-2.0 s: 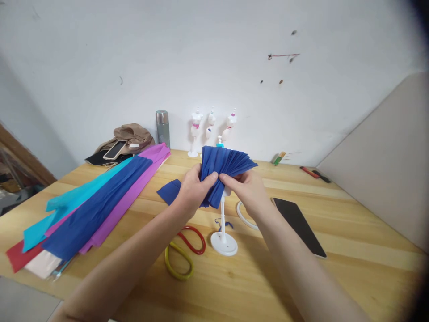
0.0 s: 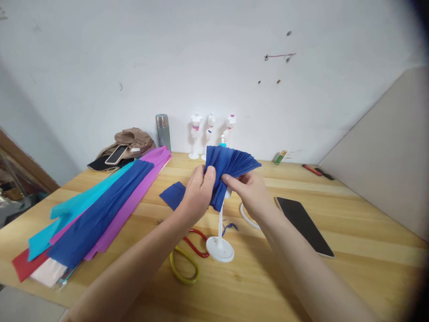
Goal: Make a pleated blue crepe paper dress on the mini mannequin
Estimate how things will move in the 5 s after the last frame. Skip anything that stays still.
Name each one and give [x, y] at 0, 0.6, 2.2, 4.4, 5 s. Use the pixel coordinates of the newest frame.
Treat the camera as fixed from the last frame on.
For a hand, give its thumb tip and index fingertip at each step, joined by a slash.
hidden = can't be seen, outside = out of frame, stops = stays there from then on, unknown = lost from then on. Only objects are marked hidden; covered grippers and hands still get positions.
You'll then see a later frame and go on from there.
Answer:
white mini mannequin with teal collar: [223, 145] [219, 148] [232, 142] [232, 144] [228, 145]

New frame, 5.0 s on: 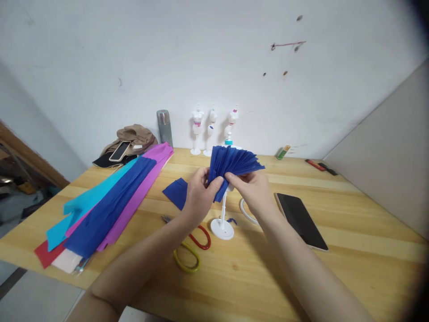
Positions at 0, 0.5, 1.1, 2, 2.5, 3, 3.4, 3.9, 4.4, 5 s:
left hand: [220, 177]/[217, 174] [219, 177]/[217, 174] [223, 180]/[219, 180] [222, 176]/[219, 180] [215, 174]/[213, 189] [210, 172]/[208, 187] [212, 172]/[209, 189] [214, 173]/[216, 187] [211, 172]/[215, 180] [205, 170]/[207, 185]
right hand: [224, 174]/[227, 172] [221, 176]/[225, 175] [221, 177]/[225, 176] [226, 175]/[228, 177] [225, 175]/[230, 178] [224, 177]/[230, 178] [222, 179]/[227, 175] [223, 179]/[231, 181] [222, 180]/[227, 180] [220, 181]/[224, 179]

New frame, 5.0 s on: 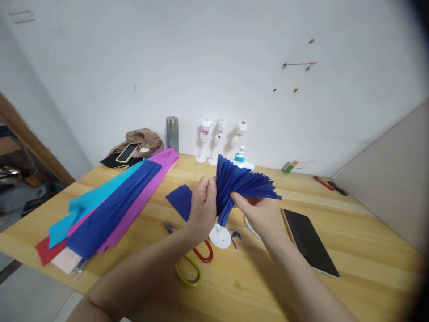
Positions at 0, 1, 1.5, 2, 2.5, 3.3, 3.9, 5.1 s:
left hand: [213, 179]/[214, 194] [216, 181]/[222, 195] [217, 182]/[216, 199] [221, 182]/[217, 201] [225, 180]/[233, 193] [224, 180]/[224, 184] [225, 185]/[227, 194] [228, 188]/[227, 194]

